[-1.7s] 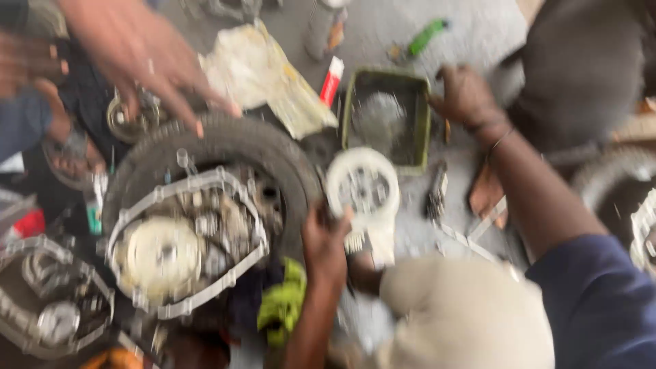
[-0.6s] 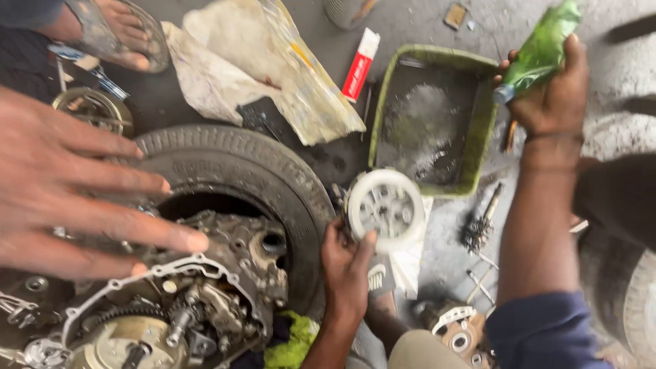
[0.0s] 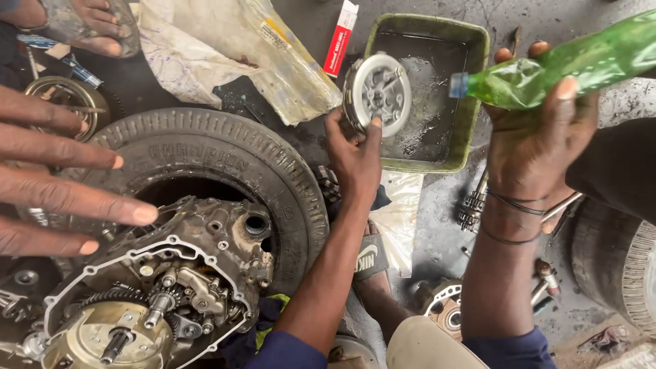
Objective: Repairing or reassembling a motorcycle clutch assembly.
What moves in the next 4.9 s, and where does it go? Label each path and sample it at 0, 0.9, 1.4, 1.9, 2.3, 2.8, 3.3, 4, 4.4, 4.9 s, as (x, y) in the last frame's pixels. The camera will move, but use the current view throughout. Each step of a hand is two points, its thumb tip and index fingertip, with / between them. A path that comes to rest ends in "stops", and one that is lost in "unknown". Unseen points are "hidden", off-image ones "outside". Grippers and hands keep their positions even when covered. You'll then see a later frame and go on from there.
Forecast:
silver clutch hub and plate assembly: (377, 95) (395, 95) (398, 85) (401, 85) (417, 93) (406, 84) (398, 95) (412, 91) (416, 83) (436, 64)
green plastic bottle with blue cap: (569, 68) (534, 82) (553, 87) (536, 80) (539, 108) (546, 113) (587, 151) (550, 150) (582, 148) (620, 166)
left hand: (378, 124)/(352, 108) (393, 122)/(364, 101) (392, 107)/(367, 85) (395, 106)/(373, 83) (405, 111)/(387, 88) (394, 104)/(378, 79) (388, 109)/(370, 66) (399, 117)/(398, 56) (395, 115)/(399, 53) (407, 95)/(418, 35)
right hand: (568, 87)/(569, 56) (558, 94)/(526, 75) (530, 100)/(578, 82) (521, 97)/(535, 78) (521, 114)/(524, 97) (520, 115)/(529, 98) (538, 144)/(564, 124) (521, 145)/(568, 124) (542, 140)/(581, 123) (575, 159)/(645, 143)

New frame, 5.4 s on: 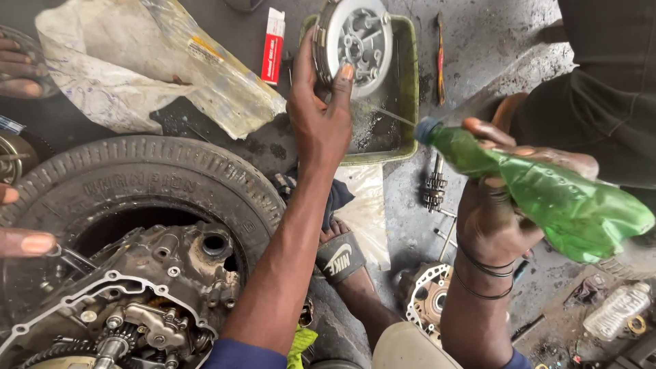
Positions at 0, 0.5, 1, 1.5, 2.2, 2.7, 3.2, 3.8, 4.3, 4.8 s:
silver clutch hub and plate assembly: (354, 43) (345, 46) (375, 50) (378, 44) (372, 46) (379, 33) (379, 33) (390, 38) (392, 46) (393, 27)
green plastic bottle with blue cap: (538, 188) (557, 180) (584, 141) (559, 140) (573, 148) (569, 136) (561, 157) (469, 240) (482, 243) (541, 252)
left hand: (352, 72)/(314, 29) (339, 72)/(302, 35) (352, 82)/(339, 30) (355, 75)/(344, 33) (350, 69)/(325, 29) (356, 69)/(343, 19) (359, 60)/(361, 17) (364, 56)/(380, 19) (375, 43)/(384, 15) (368, 33)/outside
right hand: (499, 174)/(542, 162) (513, 168)/(554, 154) (543, 129)/(582, 114) (535, 133)/(569, 118) (560, 148)/(601, 122) (564, 136)/(575, 100) (557, 150)/(563, 125) (452, 224)/(462, 207) (469, 221)/(473, 211) (540, 216)/(539, 188)

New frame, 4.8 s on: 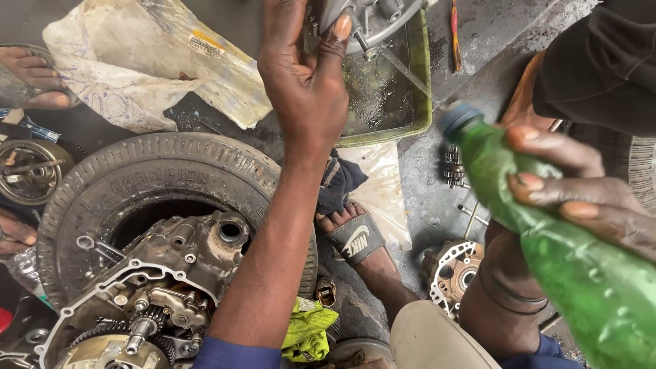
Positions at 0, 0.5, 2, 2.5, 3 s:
silver clutch hub and plate assembly: (369, 12) (373, 12) (383, 15) (396, 22) (383, 23)
green plastic bottle with blue cap: (562, 241) (569, 229) hidden hidden hidden
left hand: (345, 23)/outside (343, 19)/outside (350, 34)/outside (374, 42)/(370, 4) (348, 19)/outside
right hand: (555, 198)/(554, 165) (591, 250)/(572, 196) unknown

